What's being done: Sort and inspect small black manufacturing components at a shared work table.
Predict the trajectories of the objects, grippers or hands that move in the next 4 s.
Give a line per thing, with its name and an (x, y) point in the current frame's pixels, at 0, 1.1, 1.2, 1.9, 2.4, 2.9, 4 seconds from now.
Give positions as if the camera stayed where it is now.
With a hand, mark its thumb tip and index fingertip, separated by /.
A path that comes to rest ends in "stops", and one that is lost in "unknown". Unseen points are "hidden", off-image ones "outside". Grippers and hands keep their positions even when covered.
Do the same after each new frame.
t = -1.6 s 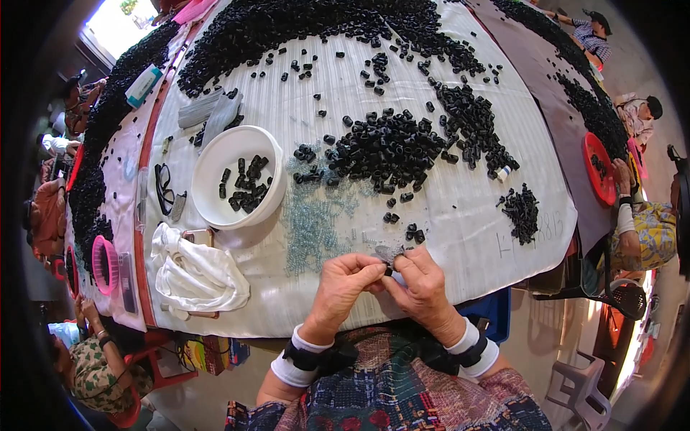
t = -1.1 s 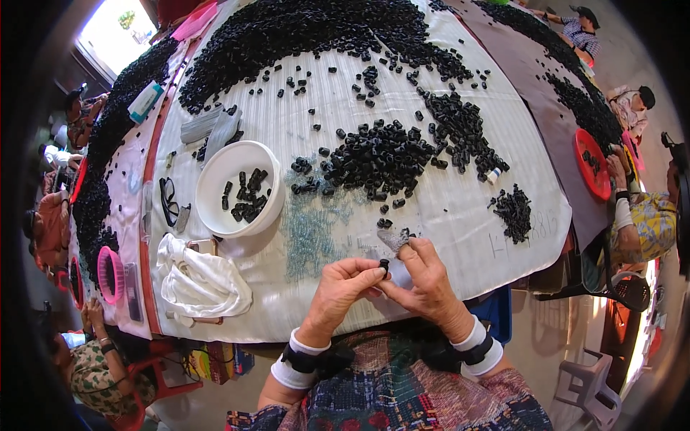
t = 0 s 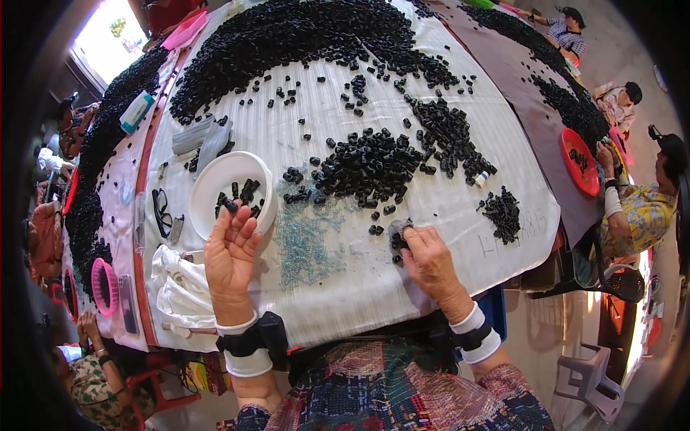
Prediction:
small black plastic socket: hidden (350, 272) (348, 271) (340, 269) (357, 267) (372, 273) (370, 268)
left hand: (219, 213)/(234, 205) (342, 268)/(345, 263) (339, 269)/(343, 266) (333, 275)/(336, 267) (356, 274)/(353, 263) (371, 282)/(369, 271) (369, 276)/(369, 264)
right hand: (407, 251)/(406, 232) (413, 260)/(413, 247) (409, 261)/(407, 250) (370, 262)/(362, 243) (374, 277)/(368, 257) (386, 275)/(379, 257) (382, 270)/(382, 258)

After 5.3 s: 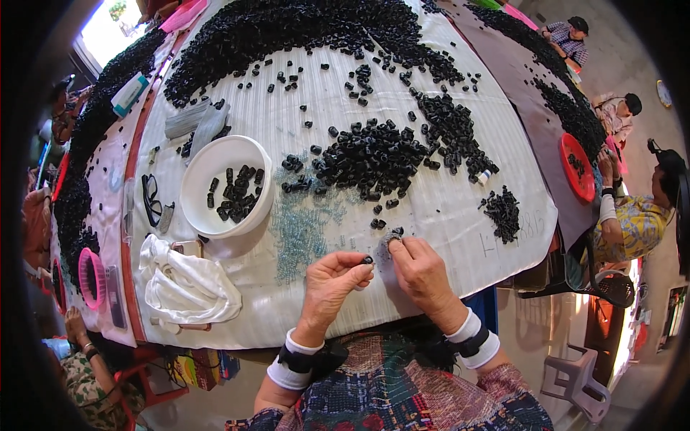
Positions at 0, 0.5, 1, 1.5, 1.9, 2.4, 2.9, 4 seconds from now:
small black plastic socket: (368, 260) (371, 263) (377, 267) (383, 269) (383, 268) (381, 268) (376, 270) (384, 273)
small black plastic cap: hidden hidden (401, 249) (389, 261) (388, 261) (382, 263) (377, 265) (387, 267)
left hand: (366, 266)/(365, 257) (370, 269)/(369, 260) (375, 274)/(373, 266) (381, 277)/(381, 266) (383, 276)/(381, 264) (376, 273)/(376, 268) (373, 271)/(373, 268) (376, 268)/(380, 269)
right hand: (401, 260)/(395, 245) (397, 256)/(391, 239) (403, 254)/(399, 236) (394, 266)/(398, 240) (393, 265)/(397, 245) (394, 272)/(392, 261) (380, 284)/(391, 256) (383, 279)/(393, 261)

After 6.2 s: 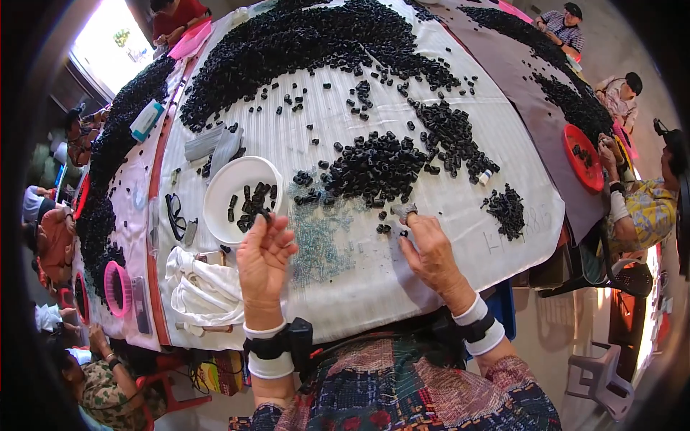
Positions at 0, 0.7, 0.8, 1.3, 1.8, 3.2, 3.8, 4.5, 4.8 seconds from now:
small black plastic socket: hidden hidden hidden hidden hidden (353, 268) (367, 263) (379, 270) (377, 266)
left hand: (259, 222)/(273, 218) (319, 246)/(327, 242) (332, 254)/(340, 249) (358, 267)/(364, 263) (355, 267)/(362, 263) (348, 270)/(354, 263) (357, 265)/(358, 261) (378, 275)/(380, 266) (374, 273)/(375, 264)
right hand: (404, 241)/(408, 218) (382, 231)/(372, 212) (389, 243)/(380, 224) (423, 252)/(418, 234) (388, 240)/(386, 220) (368, 258)/(361, 242) (383, 262)/(382, 247) (393, 270)/(392, 262) (394, 273)/(390, 261)

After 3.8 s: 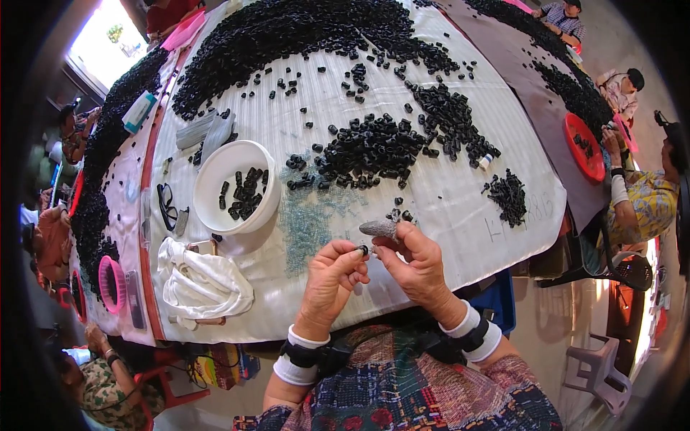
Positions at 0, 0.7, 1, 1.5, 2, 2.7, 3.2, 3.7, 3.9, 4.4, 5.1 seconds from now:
small black plastic socket: (363, 250) (377, 257) (375, 253) (370, 251) (368, 251) (365, 248) (365, 248) (367, 250) (374, 253) (381, 257) (384, 256)
left hand: (353, 252)/(354, 248) (376, 263)/(378, 254) (372, 260)/(372, 251) (367, 258)/(366, 250) (366, 259)/(364, 250) (363, 255)/(361, 248) (363, 255)/(360, 247) (365, 256)/(362, 249) (373, 260)/(369, 253) (382, 262)/(378, 256) (380, 261)/(381, 257)
right hand: (381, 249)/(379, 233) (391, 257)/(391, 248) (392, 260)/(388, 248) (415, 235)/(409, 219) (400, 245)/(394, 233) (413, 233)/(406, 218) (399, 238)/(395, 226) (397, 242)/(395, 232) (390, 244)/(390, 228) (395, 249)/(394, 236) (395, 257)/(397, 248)

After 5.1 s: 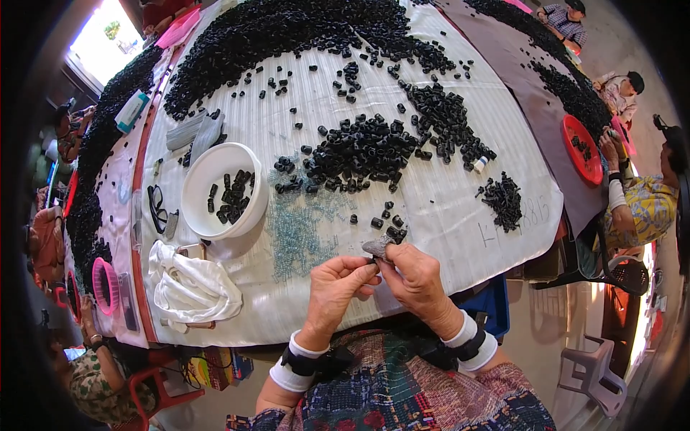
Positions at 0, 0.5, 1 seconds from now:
right hand: (385, 262)/(386, 254) (379, 268)/(384, 246) (369, 279)/(376, 254)

